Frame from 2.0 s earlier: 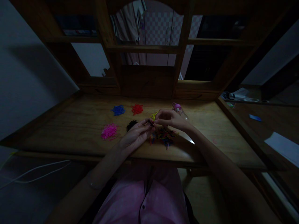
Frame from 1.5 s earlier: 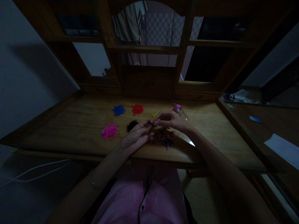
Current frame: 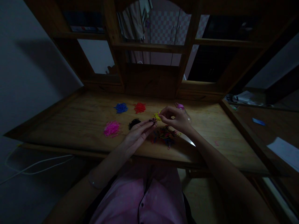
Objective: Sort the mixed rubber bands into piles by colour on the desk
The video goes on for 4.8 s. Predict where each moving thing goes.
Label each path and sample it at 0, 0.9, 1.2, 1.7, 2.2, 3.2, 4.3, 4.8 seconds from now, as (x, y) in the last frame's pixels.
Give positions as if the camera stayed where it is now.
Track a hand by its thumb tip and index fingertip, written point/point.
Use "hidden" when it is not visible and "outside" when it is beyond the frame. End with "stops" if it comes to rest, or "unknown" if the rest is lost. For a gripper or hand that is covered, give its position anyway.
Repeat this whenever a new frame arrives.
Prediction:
pink rubber band: hidden (158, 117) (156, 123) (108, 123) hidden hidden hidden hidden
blue rubber band: hidden hidden hidden hidden hidden hidden (132, 115) (125, 106)
left hand: (153, 124)/(153, 120) (138, 120)/(141, 114) (157, 126)/(157, 121) (110, 122)/(108, 120) (161, 140)/(165, 139) (166, 136)/(171, 137) (134, 112)/(133, 112) (126, 106)/(127, 104)
right hand: (160, 117)/(161, 117) (159, 118)/(158, 118) (157, 124)/(155, 124) (163, 114)/(161, 117) (182, 98)/(177, 105) (181, 99)/(176, 106) (179, 100)/(175, 107) (176, 101)/(172, 109)

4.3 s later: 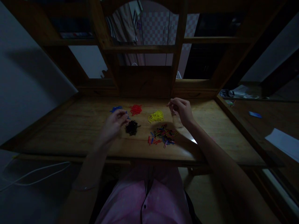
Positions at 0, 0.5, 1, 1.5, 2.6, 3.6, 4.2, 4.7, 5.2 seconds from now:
blue rubber band: (128, 117) (120, 109) hidden hidden hidden hidden hidden hidden hidden
left hand: (128, 115)/(128, 114) (121, 109)/(122, 107) (165, 141)/(168, 142) (170, 143)/(170, 141) (157, 126)/(157, 126) (139, 135)/(136, 136) (141, 137)/(138, 138) (142, 136)/(141, 135) (142, 137)/(141, 136)
right hand: (172, 99)/(169, 107) (169, 101)/(167, 108) (172, 137)/(168, 135) (176, 142)/(174, 141) (162, 130)/(157, 125) (153, 148)/(150, 137) (155, 141)/(151, 139) (153, 138)/(151, 136) (151, 142)/(146, 140)

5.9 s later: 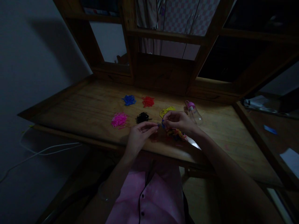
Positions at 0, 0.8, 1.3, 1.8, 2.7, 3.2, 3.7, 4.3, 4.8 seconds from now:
small bunch of blue rubber bands: (163, 124) (162, 117) (161, 119) (162, 120) (130, 98) hidden hidden hidden hidden
left hand: (158, 128)/(157, 125) (164, 122)/(163, 117) (159, 120)/(158, 117) (160, 123)/(160, 118) (132, 98)/(132, 96) (163, 124)/(166, 123) (167, 132)/(170, 133) (167, 133)/(171, 132) (167, 133)/(168, 129)
right hand: (164, 124)/(163, 122) (165, 120)/(164, 117) (163, 121)/(162, 115) (165, 120)/(162, 118) (173, 111)/(170, 111) (178, 108)/(175, 107) stops

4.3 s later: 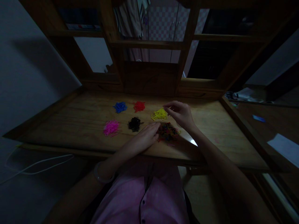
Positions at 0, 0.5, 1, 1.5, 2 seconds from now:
blue rubber band: hidden (157, 131) (141, 118) (124, 105) hidden
left hand: (158, 134)/(162, 132) (158, 134)/(159, 130) (142, 119)/(141, 115) (124, 105)/(125, 103) (152, 142)/(153, 138)
right hand: (166, 108)/(164, 108) (166, 108)/(164, 108) (163, 111)/(162, 109) (163, 114)/(162, 113) (178, 130)/(177, 128)

